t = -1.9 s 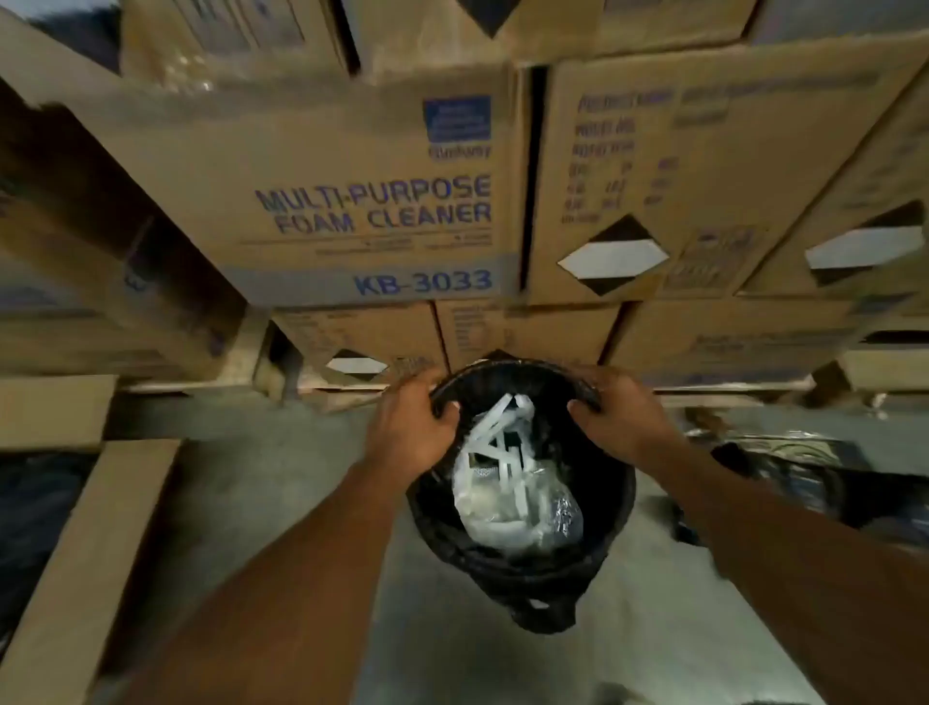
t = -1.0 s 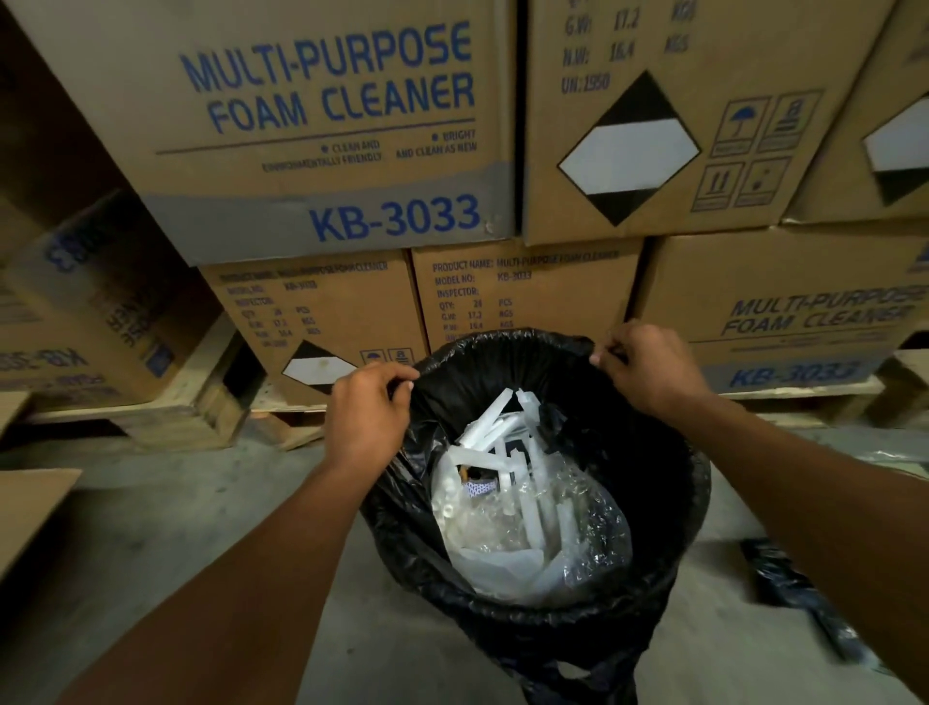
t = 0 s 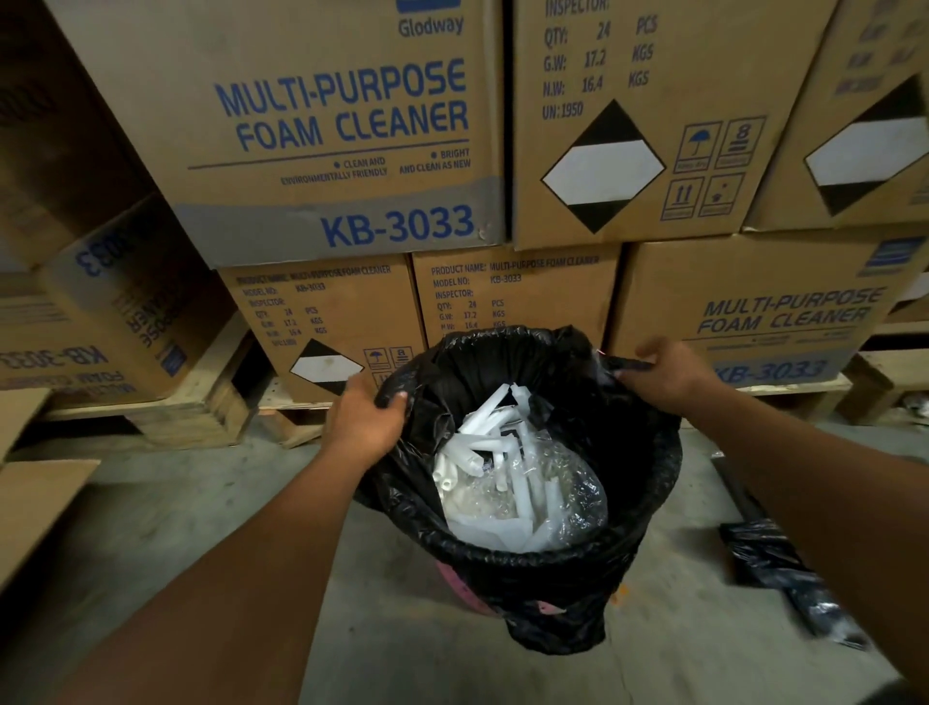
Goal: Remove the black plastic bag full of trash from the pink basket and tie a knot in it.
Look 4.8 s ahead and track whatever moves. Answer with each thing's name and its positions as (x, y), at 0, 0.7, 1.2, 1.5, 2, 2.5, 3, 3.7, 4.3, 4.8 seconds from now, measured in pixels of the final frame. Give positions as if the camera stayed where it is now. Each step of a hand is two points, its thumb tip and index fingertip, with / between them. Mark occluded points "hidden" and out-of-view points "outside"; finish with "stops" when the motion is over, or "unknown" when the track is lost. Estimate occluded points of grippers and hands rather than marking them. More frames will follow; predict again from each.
black plastic bag full of trash: (520, 472) (502, 469) (477, 460) (455, 459) (476, 466) (479, 465) stops
left hand: (402, 392)/(376, 380) (377, 399)/(365, 402) (377, 358)/(371, 323) (328, 387)/(333, 364) (420, 341)/(429, 291) (382, 276)/(404, 286) (462, 331)/(465, 327) (464, 317)/(461, 316) (446, 321)/(450, 321) (454, 332)/(462, 342)
right hand: (615, 372)/(636, 364) (591, 297)/(596, 302) (549, 278)/(552, 284) (539, 303)/(530, 292) (517, 308)/(512, 283) (512, 299)/(496, 298) (502, 316)/(501, 310) (473, 312)/(470, 317) (474, 348)/(470, 362) (466, 361)/(477, 357)

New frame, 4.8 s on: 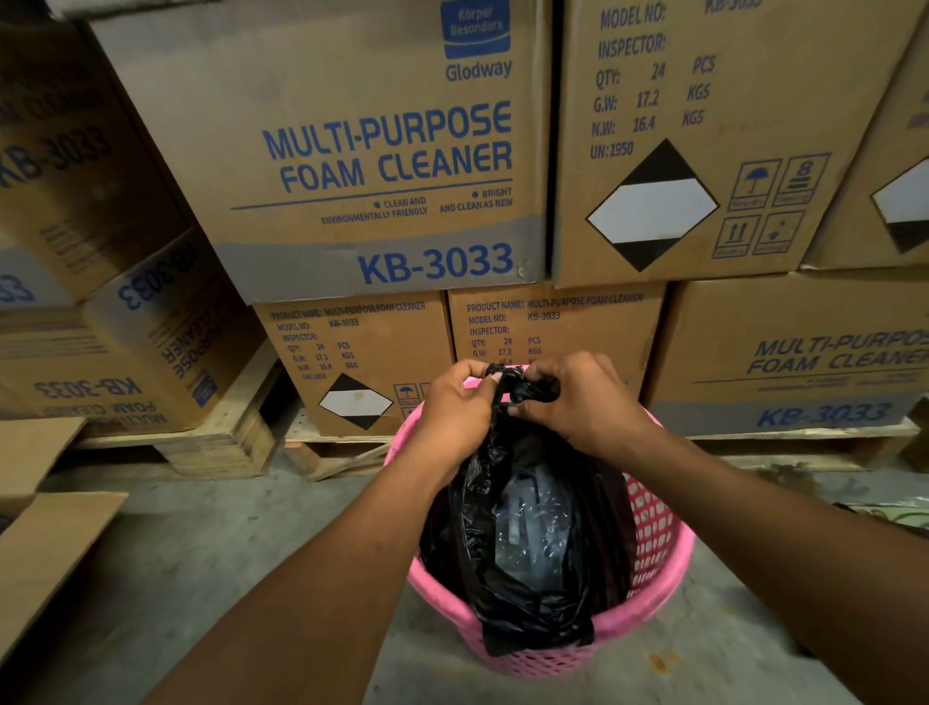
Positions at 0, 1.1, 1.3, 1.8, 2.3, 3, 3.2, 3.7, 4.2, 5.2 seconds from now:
black plastic bag full of trash: (528, 523) (527, 509) (527, 507) (519, 505) (525, 510) stops
left hand: (495, 374)/(502, 385) (442, 394)/(446, 405) (418, 410)/(418, 425) (372, 417)/(377, 428) (493, 391)/(517, 383) (506, 390)/(504, 392) (502, 390)/(504, 393) (501, 390)/(501, 397) (504, 403)/(510, 411) (488, 389)/(485, 397)
right hand: (509, 407)/(521, 403) (588, 396)/(598, 410) (622, 416)/(637, 428) (656, 413)/(669, 432) (546, 363)/(528, 368) (517, 393)/(520, 390) (512, 394)/(518, 391) (517, 416)/(518, 432) (509, 425)/(513, 408) (540, 410)/(541, 399)

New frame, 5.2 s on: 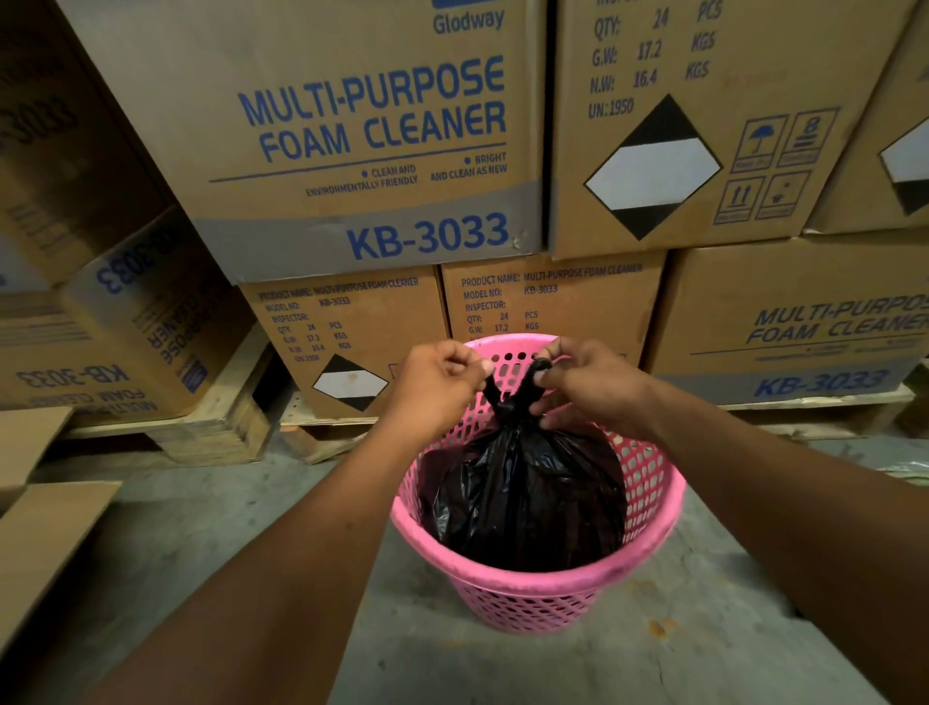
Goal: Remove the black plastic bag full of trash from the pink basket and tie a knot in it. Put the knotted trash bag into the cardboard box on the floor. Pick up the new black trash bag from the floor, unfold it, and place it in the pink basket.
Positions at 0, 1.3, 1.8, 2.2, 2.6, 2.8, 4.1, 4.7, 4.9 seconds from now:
black plastic bag full of trash: (525, 490) hidden outside outside outside outside hidden hidden hidden
new empty black trash bag: (837, 589) (837, 589) (837, 589) (837, 589) (837, 589) (837, 589) (837, 589) outside outside

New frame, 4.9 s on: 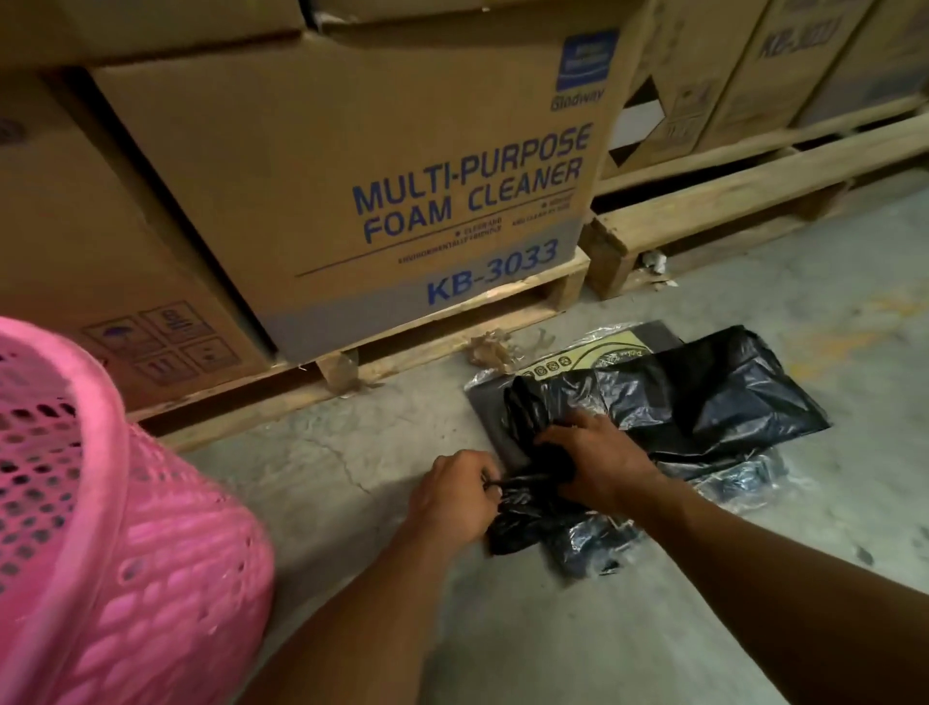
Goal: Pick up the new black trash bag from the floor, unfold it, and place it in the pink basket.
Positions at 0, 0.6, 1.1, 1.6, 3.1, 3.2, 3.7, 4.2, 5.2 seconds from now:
new empty black trash bag: (653, 414) (711, 531) hidden hidden hidden hidden hidden hidden hidden
left hand: (498, 487)/(502, 481) (486, 476)/(469, 426) (377, 338)/(365, 291) unknown
right hand: (553, 487)/(534, 436) (530, 438)/(526, 438) (394, 214)/(396, 191) unknown

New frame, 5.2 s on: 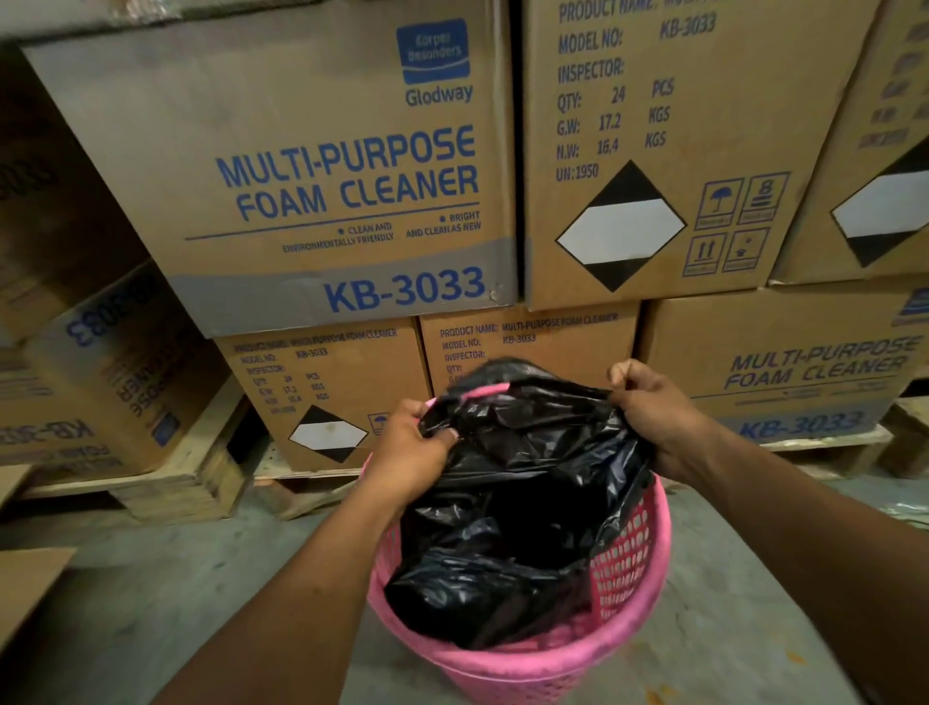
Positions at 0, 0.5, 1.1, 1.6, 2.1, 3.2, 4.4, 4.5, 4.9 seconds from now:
new empty black trash bag: (515, 509) (520, 494) (522, 470) (549, 491) (562, 498) (574, 530) (577, 512) (574, 511) (566, 513)
left hand: (456, 429)/(442, 416) (404, 420)/(434, 410) (450, 433)/(441, 407) (468, 449)/(454, 425) (495, 482)/(477, 434) (471, 647)/(463, 626) (450, 484)/(442, 466) (437, 476)/(436, 466) (415, 464)/(420, 464)
right hand: (611, 413)/(613, 388) (608, 410)/(568, 404) (556, 408)/(550, 383) (593, 444)/(591, 438) (622, 437)/(617, 410) outside/(618, 642) (693, 442)/(682, 461) (702, 461)/(690, 468) (710, 467)/(697, 456)

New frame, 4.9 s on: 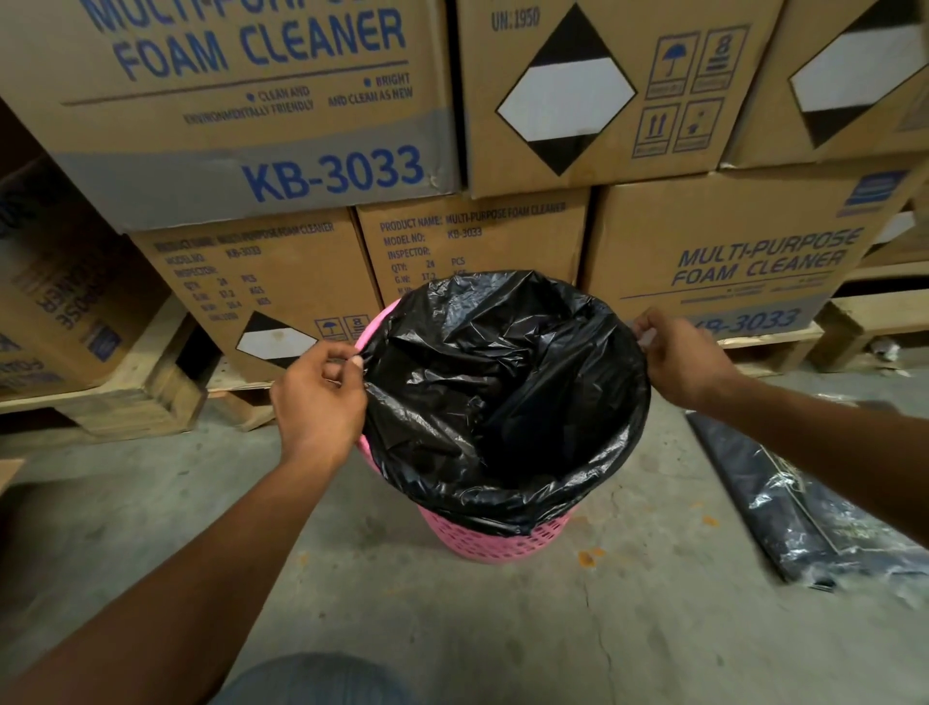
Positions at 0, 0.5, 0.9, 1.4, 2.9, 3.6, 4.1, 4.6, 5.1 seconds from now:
new empty black trash bag: (504, 400) (496, 405) (495, 404) (494, 404) (488, 402) (492, 401) (481, 405) (479, 399) (473, 395)
left hand: (353, 357)/(358, 358) (336, 370)/(346, 373) (322, 381)/(336, 375) (337, 343)/(342, 358) (338, 342)/(361, 334) (355, 331)/(366, 336) (331, 351)/(345, 352) (319, 374)/(318, 377) (320, 415)/(324, 410)
right hand: (643, 354)/(632, 344) (576, 350)/(593, 318) (573, 383)/(591, 328) (569, 387)/(587, 329) (567, 388)/(587, 319) (562, 391)/(582, 322) (559, 377)/(565, 323) (374, 484)/(401, 490) (374, 539)/(377, 490)

